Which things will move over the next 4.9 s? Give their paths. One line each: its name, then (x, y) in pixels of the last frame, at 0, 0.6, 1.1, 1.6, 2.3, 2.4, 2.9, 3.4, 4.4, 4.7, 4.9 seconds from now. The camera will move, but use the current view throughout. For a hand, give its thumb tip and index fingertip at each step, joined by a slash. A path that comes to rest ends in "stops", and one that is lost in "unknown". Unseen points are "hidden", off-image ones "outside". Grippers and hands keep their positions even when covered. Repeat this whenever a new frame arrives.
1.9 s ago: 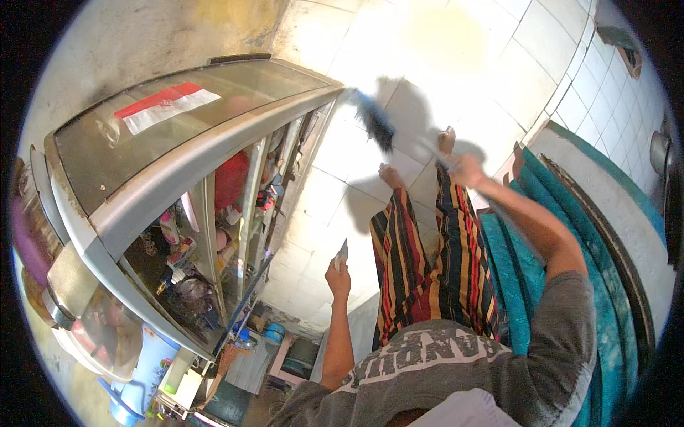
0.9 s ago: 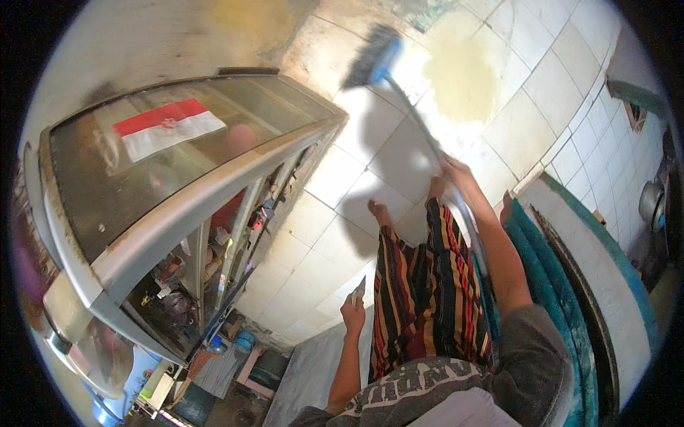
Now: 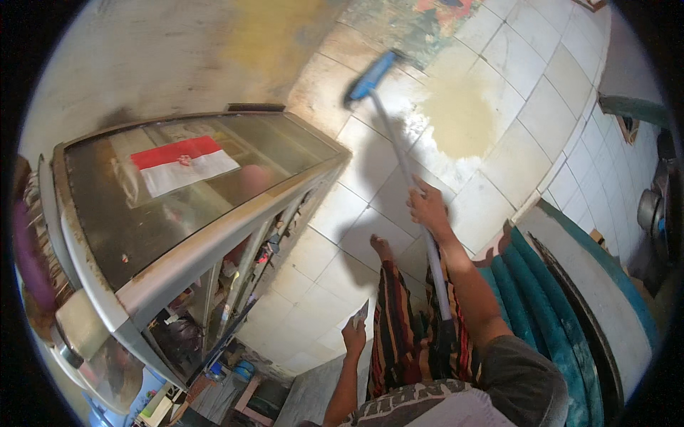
blue broom with grey handle: (391, 136) (445, 150) (503, 66) (581, 87) (620, 66) (627, 53) hidden hidden hidden (660, 159) (662, 156)
flat metal scraper: (361, 313) (357, 310) (417, 291) (459, 268) (496, 140) (507, 143) (579, 153) (626, 168) (623, 167) (616, 161) (588, 149)
left hand: (361, 319)/(358, 318) (357, 317)/(356, 315) (418, 297)/(413, 295) (462, 276)/(456, 272) (501, 146)/(490, 147) (511, 146)/(500, 145) (582, 156)/(576, 154) (629, 174)/(624, 170) (627, 171)/(621, 168) (620, 164)/(614, 162) (592, 152)/(584, 150)
right hand: (412, 187)/(411, 174) (470, 205)/(467, 191) (512, 87)/(502, 86) (592, 137)/(584, 129) (633, 115)/(626, 108) (635, 104)/(628, 97) (640, 92)/(639, 92) unknown

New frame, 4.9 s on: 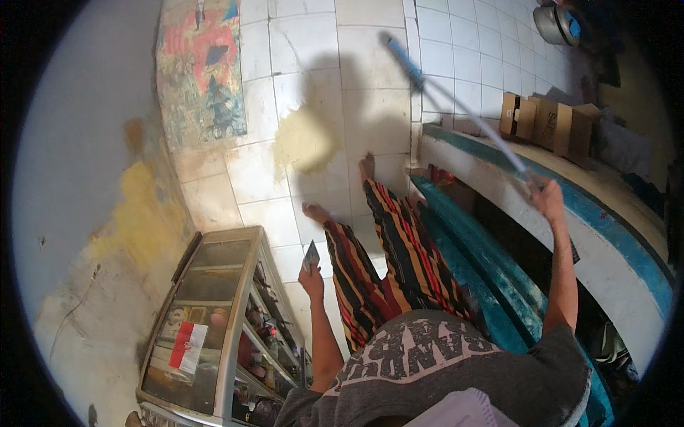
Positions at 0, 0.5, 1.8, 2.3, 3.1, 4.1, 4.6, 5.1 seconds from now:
blue broom with grey handle: (462, 106) (484, 81) (358, 168) (379, 221) (370, 326) (370, 303) (330, 274) (386, 284)
flat metal scraper: (311, 256) (307, 274) (265, 300) (253, 312) (247, 347) (254, 319) (263, 319) (300, 337)
left hand: (312, 261)/(311, 257) (309, 277)/(308, 277) (267, 304)/(267, 300) (254, 316)/(255, 313) (248, 351)/(249, 349) (254, 322)/(255, 320) (263, 323)/(264, 321) (296, 339)/(297, 334)
right hand: (530, 183)/(531, 169) (498, 105)/(500, 106) (409, 216)/(411, 207) (422, 288)/(427, 277) (400, 370)/(406, 365) (395, 349)/(399, 342) (374, 336)/(378, 329) (421, 324)/(423, 318)

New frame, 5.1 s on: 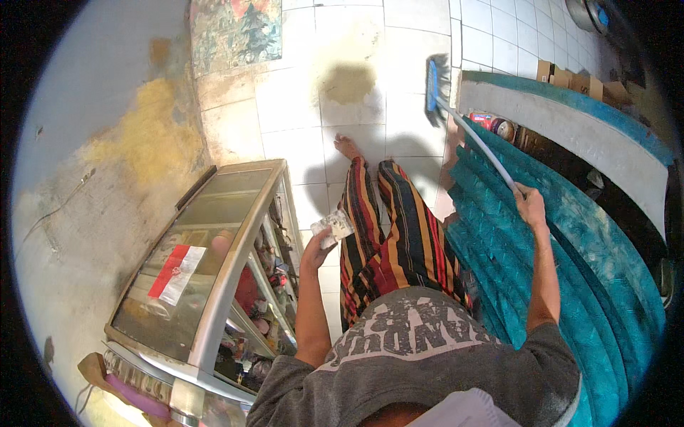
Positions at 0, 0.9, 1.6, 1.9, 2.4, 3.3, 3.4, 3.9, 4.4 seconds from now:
blue broom with grey handle: (469, 131) (532, 244) (314, 194) (341, 176) (352, 177) (347, 194) (347, 194) (347, 196) (347, 201)
flat metal scraper: (333, 227) (432, 276) (339, 188) (351, 162) (385, 133) (369, 148) (369, 148) (371, 155) (372, 169)
left hand: (328, 228)/(330, 224) (432, 280)/(434, 273) (333, 191)/(330, 187) (340, 166)/(335, 161) (346, 179)/(340, 178) (342, 206)/(344, 207) (341, 207)/(344, 208) (345, 213)/(345, 209) (345, 216)/(344, 213)
right hand: (517, 189)/(515, 184) (569, 256)/(568, 250) (341, 201)/(338, 192) (352, 160)/(348, 153) (386, 136)/(387, 128) (373, 148)/(367, 145) (374, 149)/(367, 146) (375, 157)/(368, 153) (374, 168)/(368, 166)

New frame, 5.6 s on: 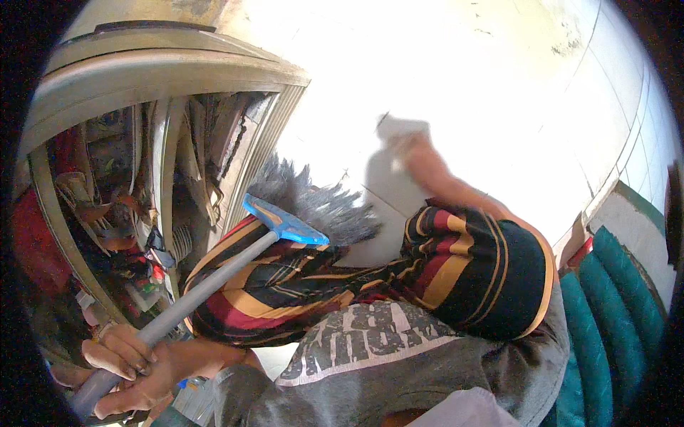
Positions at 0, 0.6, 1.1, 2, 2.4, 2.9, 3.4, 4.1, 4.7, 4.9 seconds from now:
blue broom with grey handle: (214, 283) (199, 265) (210, 276) (205, 261) (206, 262) (185, 256) (159, 238) (136, 194) (141, 184) (162, 163)
flat metal scraper: (402, 137) (382, 84) (376, 117) (368, 90) (378, 42) (384, 22) (339, 32) outside outside outside
left hand: (110, 415)/(103, 368) (83, 388)/(64, 353) (102, 386)/(87, 355) (80, 370)/(56, 315) (83, 384)/(65, 346) unknown
right hand: (406, 152)/(396, 141) (376, 104)/(375, 97) (373, 121)/(369, 108) (361, 91)/(363, 89) (370, 55)/(372, 52) (376, 30)/(376, 26) (336, 40)/(333, 32) outside outside outside

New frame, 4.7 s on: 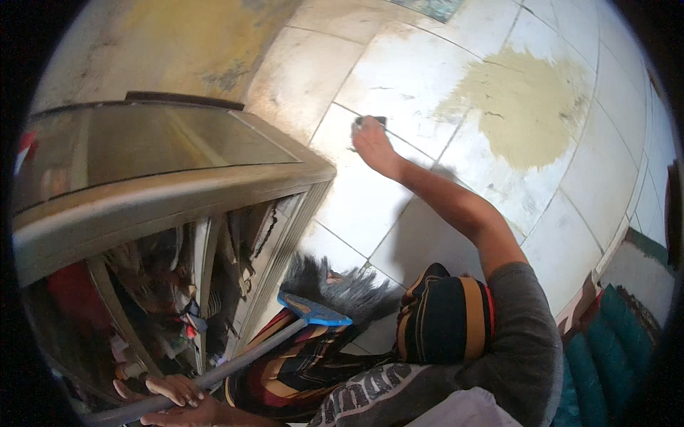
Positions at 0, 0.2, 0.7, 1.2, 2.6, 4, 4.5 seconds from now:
blue broom with grey handle: (250, 354) (273, 359) (267, 346) (294, 331) (292, 370) (298, 306) (282, 308)
flat metal scraper: (369, 129) (418, 83) (444, 95) (454, 75) (469, 67) (459, 62) (426, 65)
left hand: (146, 420)/(115, 375) outside/(123, 380) outside/(119, 385) (140, 419)/(103, 341) outside/(127, 395) (147, 377)/(124, 309) (144, 380)/(117, 320)
right hand: (363, 131)/(365, 126) (405, 85)/(406, 84) (432, 103)/(435, 101) (442, 72)/(442, 72) (455, 73)/(461, 69) (455, 70)/(455, 64) (427, 75)/(426, 68)

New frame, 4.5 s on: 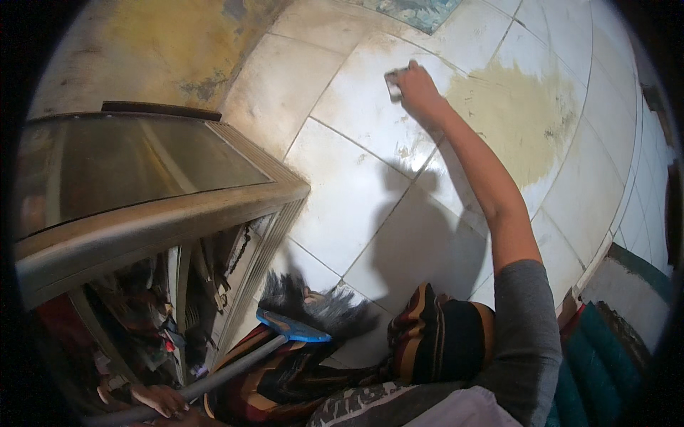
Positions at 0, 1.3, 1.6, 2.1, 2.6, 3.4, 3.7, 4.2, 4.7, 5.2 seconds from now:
blue broom with grey handle: (233, 369) (217, 351) (211, 354) (220, 363) (234, 377) (230, 390) (239, 399) (231, 403) (232, 395) (240, 392)
flat metal scraper: (399, 84) (385, 182) (379, 165) (389, 178) (396, 195) (391, 175) (398, 180) (413, 199) (414, 197) (441, 187)
left hand: outside/(97, 381) (129, 406)/(102, 368) (127, 411)/(100, 374) (137, 424)/(108, 386) outside/(123, 396) outside/(119, 413) outside outside/(132, 425) outside/(131, 417) outside
right hand: (399, 96)/(398, 88) (385, 190)/(370, 174) (377, 174)/(364, 161) (385, 182)/(379, 173) (394, 199)/(385, 187) (391, 185)/(387, 171) (393, 191)/(389, 179) (407, 206)/(400, 193) (416, 205)/(404, 186) (435, 203)/(426, 186)

